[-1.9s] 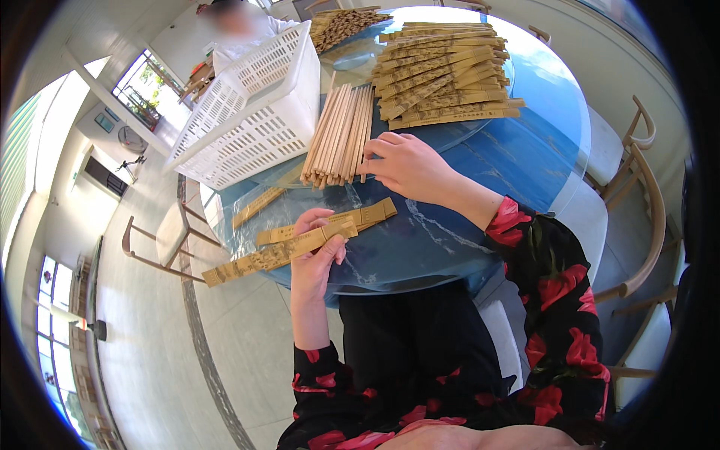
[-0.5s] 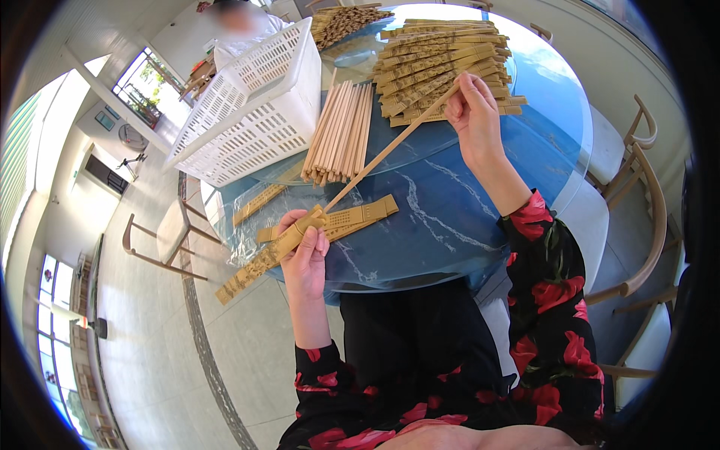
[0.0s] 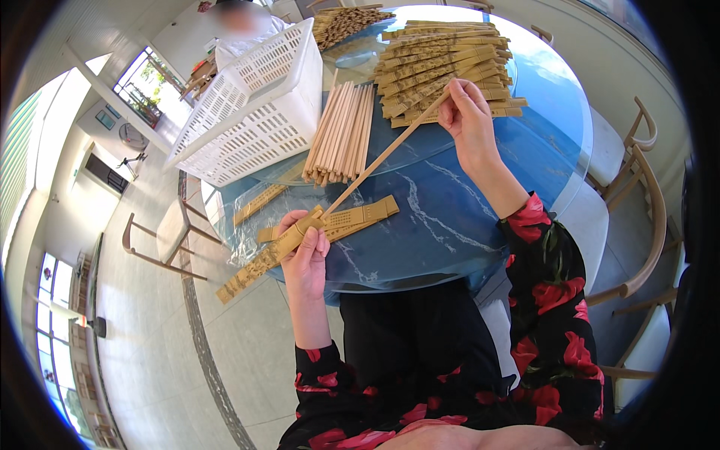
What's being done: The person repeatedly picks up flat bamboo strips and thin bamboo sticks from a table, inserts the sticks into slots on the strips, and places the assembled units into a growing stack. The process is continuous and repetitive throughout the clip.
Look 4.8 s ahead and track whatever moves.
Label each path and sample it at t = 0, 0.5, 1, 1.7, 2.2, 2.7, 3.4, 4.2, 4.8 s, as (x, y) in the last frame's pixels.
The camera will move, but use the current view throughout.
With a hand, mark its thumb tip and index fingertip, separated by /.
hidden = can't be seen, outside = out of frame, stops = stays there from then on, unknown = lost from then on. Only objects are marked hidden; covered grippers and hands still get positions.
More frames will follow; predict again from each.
printed tan paper chopstick sleeve: (273, 253) (273, 255) (272, 256) (234, 261) (259, 227) (268, 219) (270, 212) (300, 210) (310, 209)
thin bamboo chopstick: (387, 152) (379, 156) (369, 166) (332, 215) (342, 189) (347, 201) (351, 189) hidden hidden
left hand: (309, 230)/(300, 213) (306, 229)/(296, 213) (301, 230)/(291, 213) (319, 227)/(308, 206) (233, 242)/(239, 218) (260, 224)/(266, 210) (276, 220)/(278, 219) (305, 220)/(310, 210) (305, 219)/(310, 208)
right hand: (454, 80)/(448, 89) (439, 85)/(438, 103) (427, 104)/(433, 129) (378, 186)/(388, 207) (389, 159)/(397, 179) (382, 191)/(389, 208) (380, 179)/(392, 198) (368, 210)/(377, 216) (377, 233)/(347, 223)

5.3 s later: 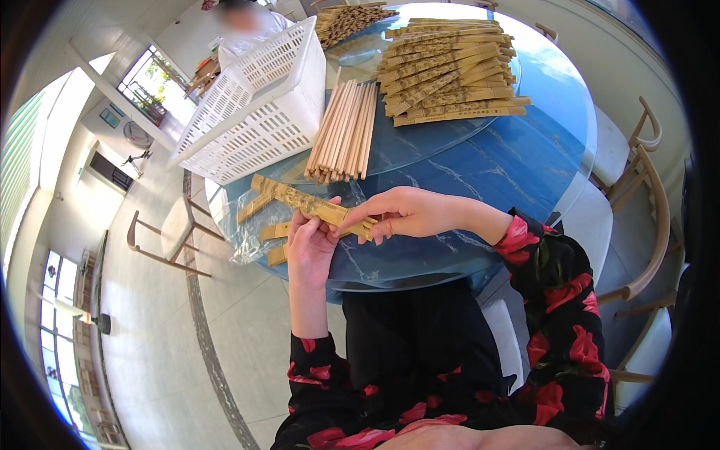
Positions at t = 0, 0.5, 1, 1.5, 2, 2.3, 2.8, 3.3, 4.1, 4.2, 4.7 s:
printed tan paper chopstick sleeve: (314, 207) (306, 204) (309, 220) (307, 220) (342, 177) (455, 61) (445, 56) stops
printed tan paper chopstick sleeve: (276, 231) (276, 231) (276, 231) (276, 231) (276, 231) (276, 231) (276, 231) (276, 231) (304, 228) (304, 231) (351, 207)
left hand: (309, 219)/(315, 202) (304, 215)/(312, 200) (276, 218)/(283, 217) (275, 218)/(284, 216) (303, 216)/(317, 196) (309, 216)/(320, 197) (312, 218)/(324, 206) (329, 219)/(331, 213) (362, 221)/(358, 207) (361, 222)/(357, 207) (339, 218)/(339, 212)
right hand: (376, 238)/(342, 227) (373, 205)/(351, 207) (374, 216)/(352, 211) (376, 205)/(362, 203) (402, 126)/(401, 134) (493, 54)/(488, 60) (438, 83)/(433, 77) (376, 180)/(357, 168) (385, 213)/(385, 202) (383, 207)/(385, 199) (376, 181)/(375, 177)

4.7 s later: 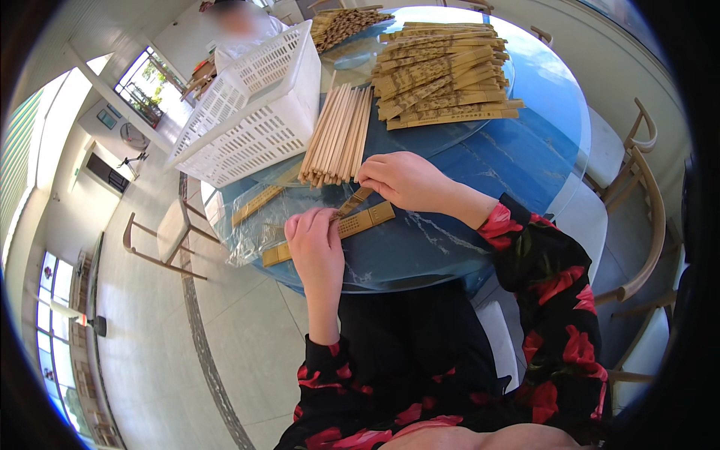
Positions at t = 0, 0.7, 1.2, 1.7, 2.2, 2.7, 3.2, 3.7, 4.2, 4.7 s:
printed tan paper chopstick sleeve: (343, 210) (292, 220) (302, 217) (302, 225) (323, 224) (323, 233) stops
printed tan paper chopstick sleeve: hidden hidden (295, 219) (299, 231) (290, 231) (287, 242) stops
left hand: (332, 221)/(331, 215) (295, 222)/(298, 212) (292, 221)/(295, 216) (308, 244)/(326, 238) (362, 228)/(355, 205) (357, 229)/(353, 207) (357, 231)/(352, 209) (355, 229)/(350, 205) (358, 231)/(355, 209) (363, 234)/(359, 211)
right hand: (368, 184)/(367, 181) (356, 200)/(354, 205) (369, 218)/(365, 219) (372, 211)/(376, 216) (377, 211)/(381, 217) (379, 209)/(382, 216) (378, 209)/(380, 216) (371, 206)/(372, 208) (375, 214)/(379, 219) (375, 219)/(380, 219)

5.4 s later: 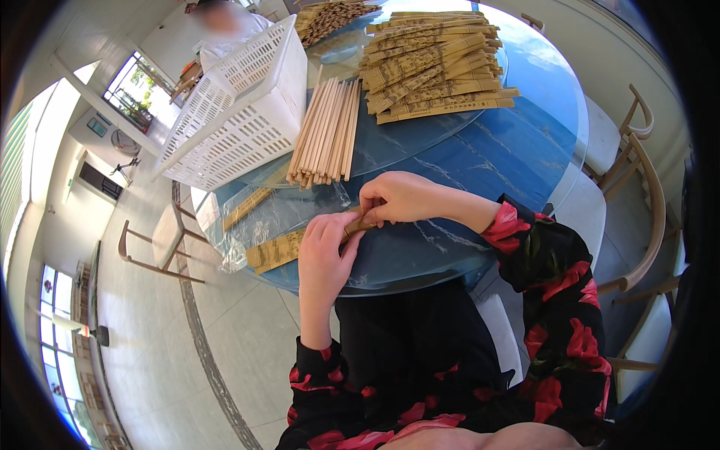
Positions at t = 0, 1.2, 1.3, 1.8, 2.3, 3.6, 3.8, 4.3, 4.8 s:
printed tan paper chopstick sleeve: (315, 236) (308, 241) (307, 242) (303, 246) (302, 247) (289, 265) (288, 265) (283, 267) (277, 261)
thin bamboo chopstick: hidden (348, 159) (379, 108) (401, 135) (394, 140) (384, 156) (383, 157) (376, 161) (371, 172)
left hand: (357, 233)/(353, 214) (348, 228)/(339, 209) (348, 227)/(340, 208) (345, 226)/(335, 208) (344, 225)/(333, 208) (327, 220)/(323, 204) (328, 221)/(325, 206) (310, 222)/(308, 209) (309, 223)/(308, 210)
right hand: (366, 222)/(373, 219) (355, 174)/(338, 168) (391, 110)/(389, 97) (460, 57)/(455, 61) (440, 63)/(434, 68) (400, 98)/(401, 122) (398, 100)/(398, 124) (396, 110)/(395, 131) (379, 155)/(374, 165)

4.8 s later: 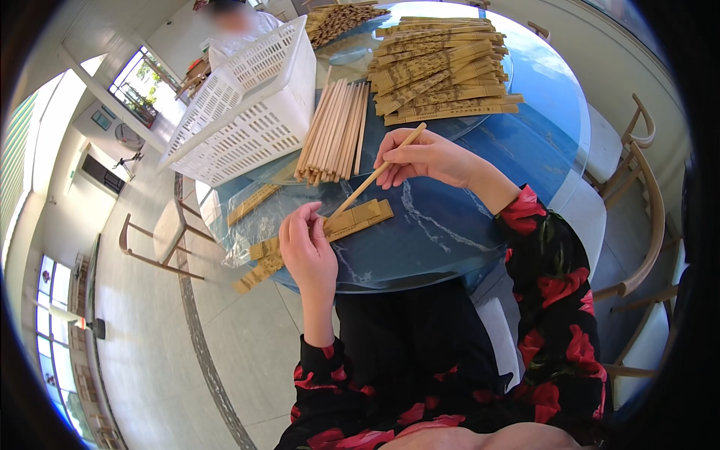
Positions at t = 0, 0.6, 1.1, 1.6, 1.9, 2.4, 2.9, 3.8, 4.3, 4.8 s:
printed tan paper chopstick sleeve: (281, 258) (304, 234) (310, 239) (309, 247) (313, 244) (312, 247) (314, 243) (315, 245) (317, 242) (311, 246)
thin bamboo chopstick: (378, 172) (377, 166) (380, 162) (372, 170) (378, 164) (370, 181) (365, 192) hidden hidden hidden
thin bamboo chopstick: (361, 132) (361, 132) (361, 132) (361, 132) (361, 132) (361, 132) (361, 132) (361, 132) (374, 116) (408, 127)
left hand: (314, 220)/(314, 208) (339, 223)/(320, 203) (335, 221)/(322, 204) (338, 224)/(327, 207) (340, 221)/(326, 203) (342, 223)/(331, 204) (341, 223)/(332, 205) (351, 228)/(343, 208) (349, 226)/(341, 206) (340, 222)/(330, 205)
right hand: (387, 155)/(381, 165) (395, 132)/(394, 147) (397, 128)/(393, 143) (390, 131)/(384, 152) (396, 123)/(389, 146) (368, 170)/(359, 190) (376, 168)/(368, 175) (372, 182)/(362, 167) (378, 160)/(371, 152) (473, 66)/(466, 67)

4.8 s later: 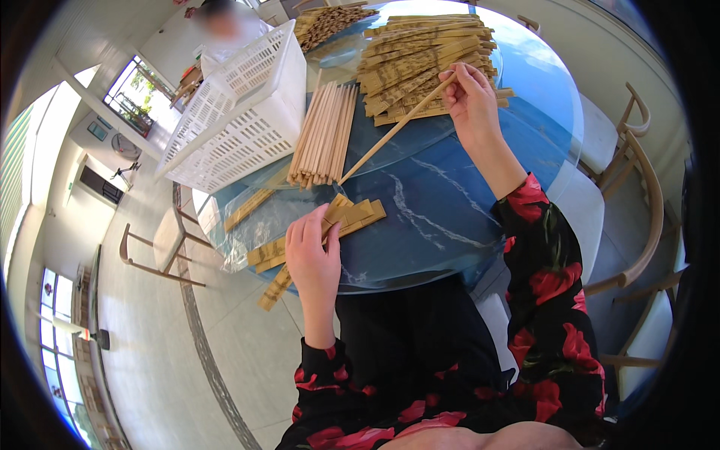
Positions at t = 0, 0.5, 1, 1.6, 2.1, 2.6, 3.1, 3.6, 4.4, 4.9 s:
printed tan paper chopstick sleeve: (306, 250) (307, 250) (308, 249) (305, 253) (305, 253) (305, 257) (304, 253) (285, 205) (282, 220) (292, 221)
thin bamboo chopstick: (397, 127) (397, 138) (394, 140) (378, 155) (361, 183) (354, 190) (356, 200) (370, 152) (360, 180) hidden
left hand: (334, 225)/(323, 208) (341, 226)/(329, 210) (343, 230)/(335, 211) (335, 227)/(324, 210) (334, 226)/(325, 210) (336, 226)/(327, 209) (339, 227)/(333, 208) (295, 221)/(301, 212) (274, 233)/(281, 231) (281, 234)/(287, 231)
right hand: (460, 62)/(453, 64) (449, 65)/(439, 66) (439, 68)/(428, 70) (406, 101)/(400, 116) (371, 161)/(364, 178) (377, 149)/(370, 166) (378, 170)/(369, 182) (393, 133)/(381, 139) (375, 163)/(367, 170) (364, 196)/(347, 200)

